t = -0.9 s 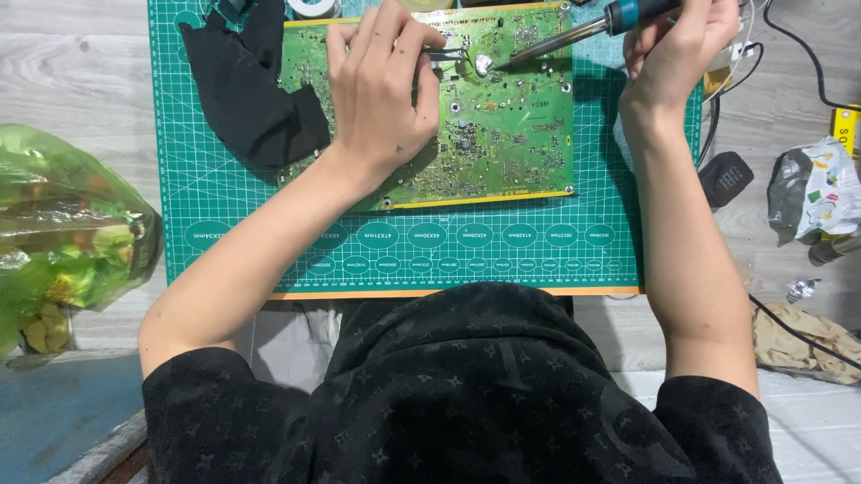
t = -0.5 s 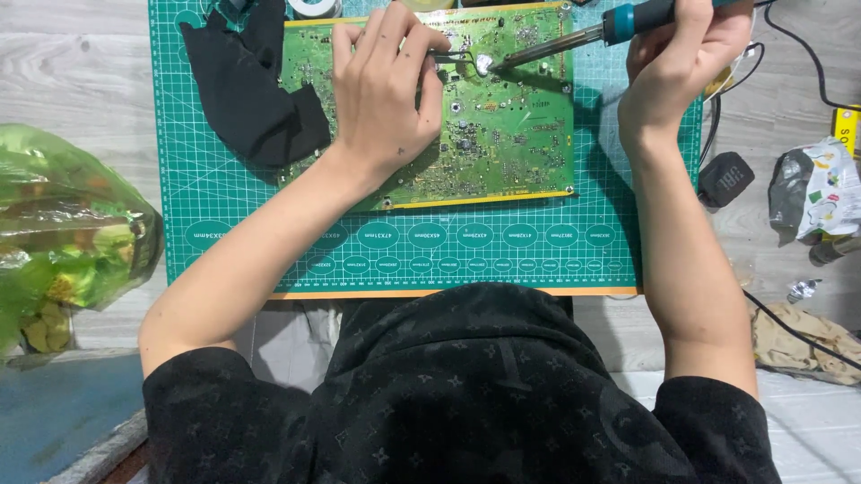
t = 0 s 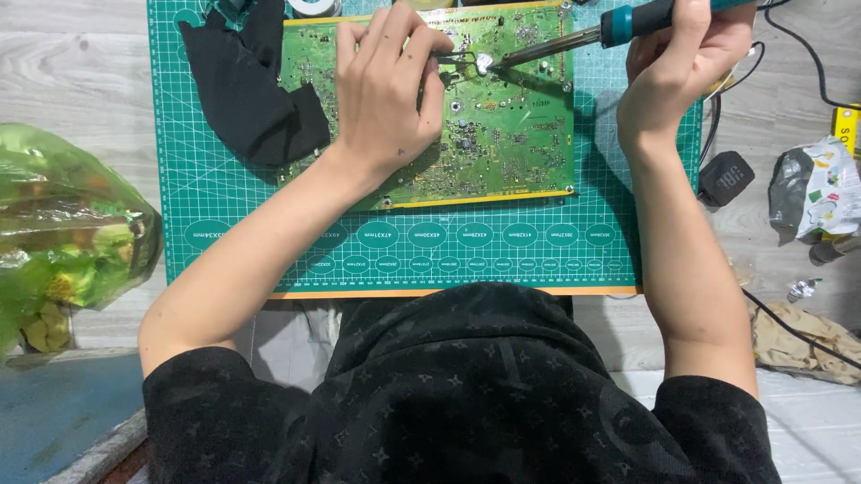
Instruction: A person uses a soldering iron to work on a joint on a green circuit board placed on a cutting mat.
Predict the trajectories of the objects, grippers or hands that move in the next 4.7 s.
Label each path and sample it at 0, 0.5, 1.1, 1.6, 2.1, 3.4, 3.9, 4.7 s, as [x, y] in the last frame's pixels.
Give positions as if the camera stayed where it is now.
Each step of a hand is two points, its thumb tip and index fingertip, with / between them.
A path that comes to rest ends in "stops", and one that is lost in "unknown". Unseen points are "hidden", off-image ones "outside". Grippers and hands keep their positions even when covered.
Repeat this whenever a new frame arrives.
soldering iron with teal and black handle: [608, 28] [618, 28] [616, 26] [625, 23] [633, 19] [601, 32] stops
black curved tweezers: [444, 56] [442, 54] [443, 54] [444, 46] [442, 61] [456, 75] stops
small white cotton wad: [483, 62] [483, 62] [483, 62] [483, 62] [484, 77] [486, 84] stops
left hand: [430, 59]/[443, 44] [428, 59]/[441, 44] [428, 57]/[441, 46] [421, 55]/[449, 24] [427, 65]/[444, 47] [445, 74]/[452, 67] stops
right hand: outside/[699, 0] outside outside outside outside outside/[651, 6] outside/[644, 17] outside/[637, 26]

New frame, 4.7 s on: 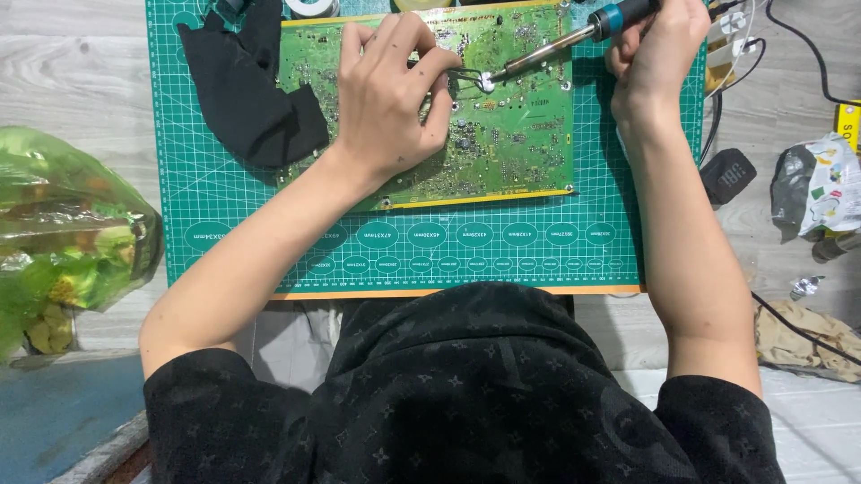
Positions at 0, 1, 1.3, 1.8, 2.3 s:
soldering iron with teal and black handle: [597, 26] [599, 28] [599, 28] [614, 17] [618, 15]
right hand: outside/[636, 20] outside/[642, 10] outside outside outside/[675, 4]

